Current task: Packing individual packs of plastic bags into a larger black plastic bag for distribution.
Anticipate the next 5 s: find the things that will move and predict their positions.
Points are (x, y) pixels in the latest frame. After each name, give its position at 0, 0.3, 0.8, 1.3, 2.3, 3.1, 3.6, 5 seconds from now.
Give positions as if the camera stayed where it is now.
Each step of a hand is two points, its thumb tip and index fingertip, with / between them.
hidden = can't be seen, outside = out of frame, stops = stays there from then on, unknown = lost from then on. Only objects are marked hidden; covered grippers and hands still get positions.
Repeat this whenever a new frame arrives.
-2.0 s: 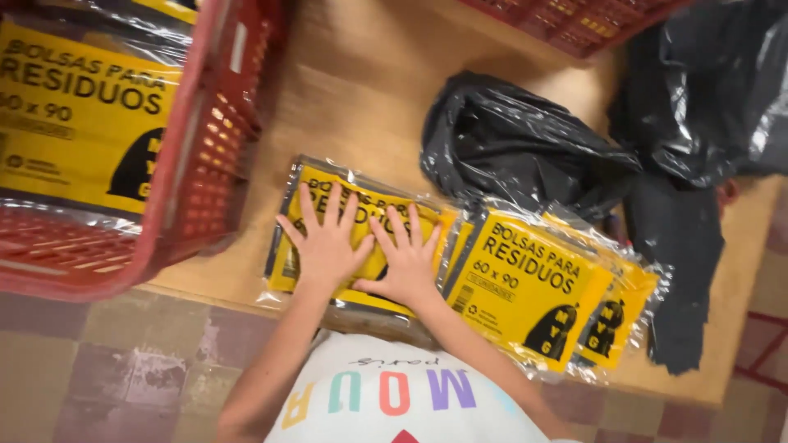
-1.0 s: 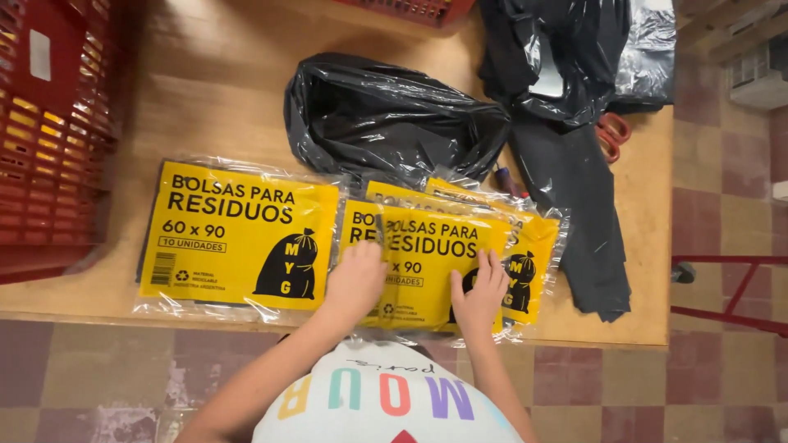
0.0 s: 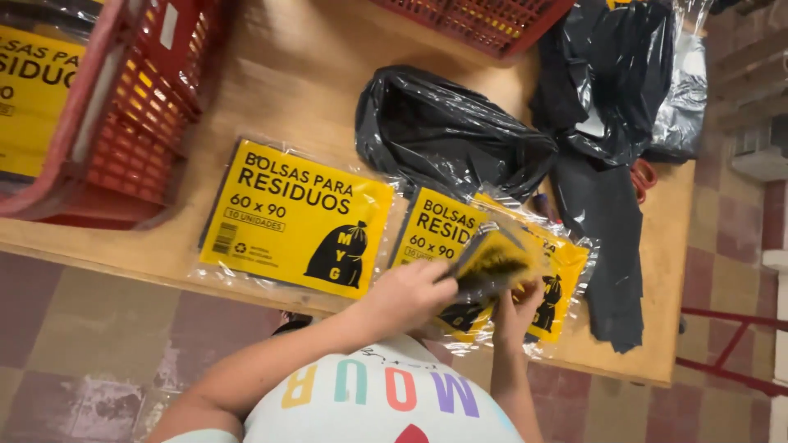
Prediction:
yellow bag pack: (492, 265) (459, 278) (449, 270) (492, 279) (302, 215) (305, 209) (305, 209) hidden
yellow bag pack: (433, 240) (433, 240) (433, 240) (433, 240) (433, 240) (468, 258) (519, 283) (316, 215)
left hand: (449, 315)/(446, 285) (419, 265)/(415, 252) (407, 241)/(398, 240) (450, 303)/(454, 281) (250, 195)/(228, 189) (424, 261)/(414, 226) (460, 273)/(451, 242) (246, 195)/(223, 184)
right hand: (495, 283)/(534, 272) (491, 284)/(516, 279) (507, 267)/(517, 278) (508, 288)/(518, 271) (334, 214)/(383, 191) (495, 280)/(531, 276) (574, 295)/(577, 298) (371, 216)/(377, 205)

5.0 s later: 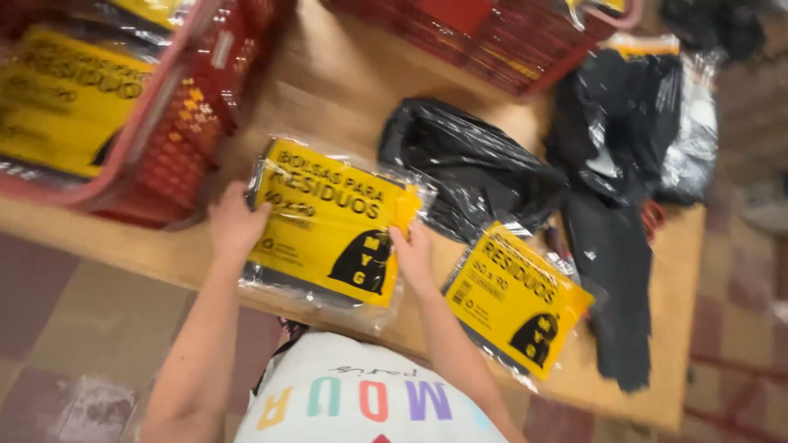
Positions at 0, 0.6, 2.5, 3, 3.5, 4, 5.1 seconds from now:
yellow bag pack: (332, 224) (319, 212) hidden hidden hidden hidden hidden
yellow bag pack: (517, 299) (514, 289) (331, 208) stops
yellow bag pack: (68, 105) hidden (125, 119) (104, 110) (111, 97) outside (479, 306)
left hand: (267, 200)/(246, 189) (484, 280)/(468, 256) (75, 88)/(58, 78) (41, 87)/(34, 92) (56, 54)/(65, 54) outside (449, 334)/(464, 297)
right hand: (385, 228)/(390, 219) (535, 316)/(561, 329) unknown

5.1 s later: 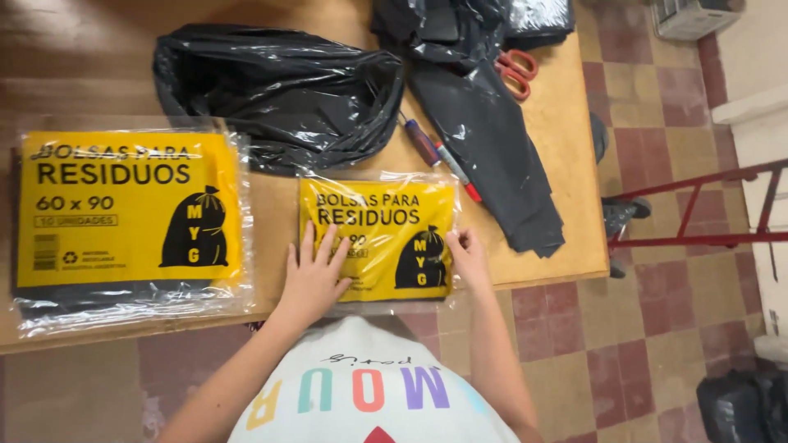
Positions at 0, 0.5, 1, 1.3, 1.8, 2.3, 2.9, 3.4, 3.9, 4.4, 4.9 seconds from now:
stack of yellow bag packs: (129, 224) (129, 224) (129, 224) (129, 224) (129, 224) (129, 224) (129, 224) (129, 224) (129, 224) (129, 224) (53, 244)
yellow bag pack: (378, 240) (343, 230) (163, 229) (165, 203) (171, 211) (171, 211) (171, 211) (171, 211) hidden hidden hidden
yellow bag pack: hidden hidden outside outside outside outside outside (124, 180) (155, 214) (169, 214) hidden
left hand: (346, 281)/(345, 239) (315, 244)/(292, 221) (57, 245)/(78, 222) (59, 210)/(18, 186) outside outside outside outside (12, 219)/outside (8, 232)/outside (11, 332)/(29, 360)
right hand: (448, 232)/(452, 234) (357, 226)/(364, 173) (84, 186)/(89, 96) (231, 194)/(257, 168) (213, 209)/(280, 170) (277, 245)/(315, 217) (50, 204)/(41, 163) (175, 157)/(228, 145) (193, 205)/(234, 195) (235, 193)/(251, 201) (19, 155)/(46, 112)

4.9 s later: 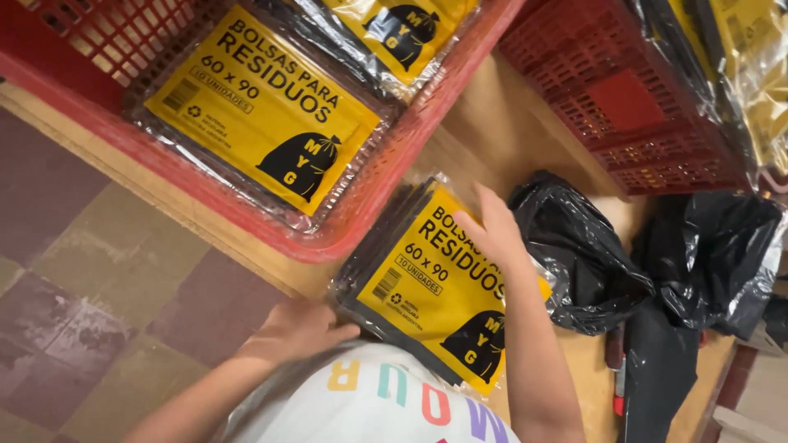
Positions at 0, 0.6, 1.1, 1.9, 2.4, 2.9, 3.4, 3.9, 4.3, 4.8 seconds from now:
stack of yellow bag packs: (437, 289) (443, 282) (453, 281) (478, 308) (490, 336) (684, 308) (628, 275) (531, 348) (521, 343) (546, 334)
large black plastic bag: (579, 255) (579, 255) (579, 255) (579, 255) (579, 255) (579, 255) (513, 231) (405, 329) (443, 312) (518, 275)
left hand: (365, 324)/(333, 334) (383, 305)/(355, 316) (400, 288)/(354, 252) (439, 272)/(389, 247) (409, 302)/(394, 276) (617, 262)/(583, 233) (513, 297)/(491, 270) (418, 281)/(412, 277) (489, 217)/(480, 223) (507, 337)/(491, 315)
right hand: (456, 213)/(475, 187) (434, 194)/(440, 203) (442, 200)/(452, 198) (478, 305)/(473, 302) (483, 346)/(467, 313) (626, 294)/(619, 281) (606, 276)/(598, 268) (534, 358)/(527, 334) (525, 358)/(518, 339) (533, 343)/(531, 334)

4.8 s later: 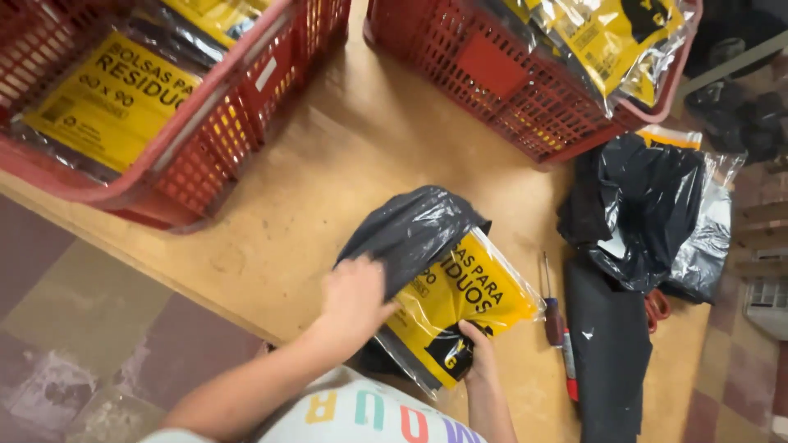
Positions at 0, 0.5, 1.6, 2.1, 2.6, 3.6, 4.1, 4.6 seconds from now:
stack of yellow bag packs: (453, 302) (478, 282) (440, 281) (423, 277) (415, 277) (390, 258) (417, 248) (487, 199)
large black plastic bag: (406, 240) (385, 256) (364, 247) (381, 273) (398, 279) (422, 255) (404, 272) (475, 219)
left hand: (400, 304)/(379, 282) (451, 325)/(445, 306) (382, 368)/(372, 345) (407, 384)/(410, 389) (395, 382)/(404, 385) (453, 298)/(463, 276) (340, 298)/(331, 242) (377, 155)/(368, 146)
right hand: (459, 321)/(461, 315) (451, 304)/(454, 306) (443, 284)/(445, 273) (439, 295)/(443, 274) (484, 253)/(477, 263) (486, 276)/(483, 237) (460, 349)/(468, 305) (567, 277)/(571, 258)

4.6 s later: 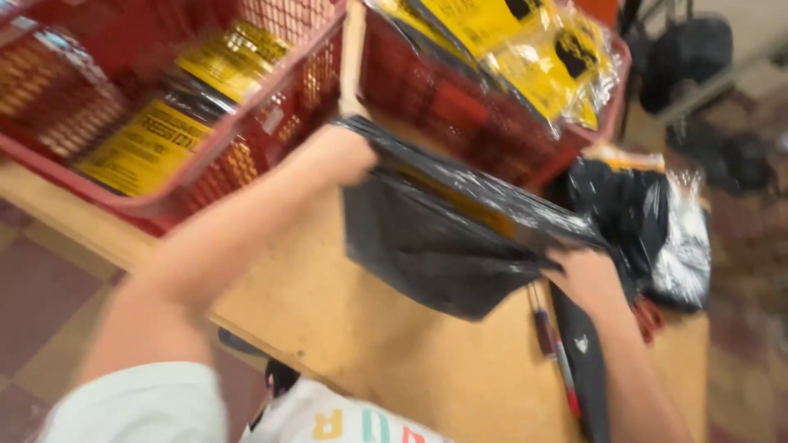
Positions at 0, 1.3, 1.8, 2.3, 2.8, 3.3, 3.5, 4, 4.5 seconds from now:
large black plastic bag: (456, 228) (453, 212) stops
bunch of yellow bag packs: (232, 64) (257, 62) (251, 48) (253, 30) (280, 47) (467, 357) (477, 374) stops
left hand: (366, 174)/(359, 167) (211, 45)/(190, 74) (213, 24)/(206, 65) outside/(229, 2) (255, 24)/(248, 3) (381, 319)/(386, 335) (390, 376)/(377, 398) (432, 349)/(415, 330) (454, 346)/(428, 326)

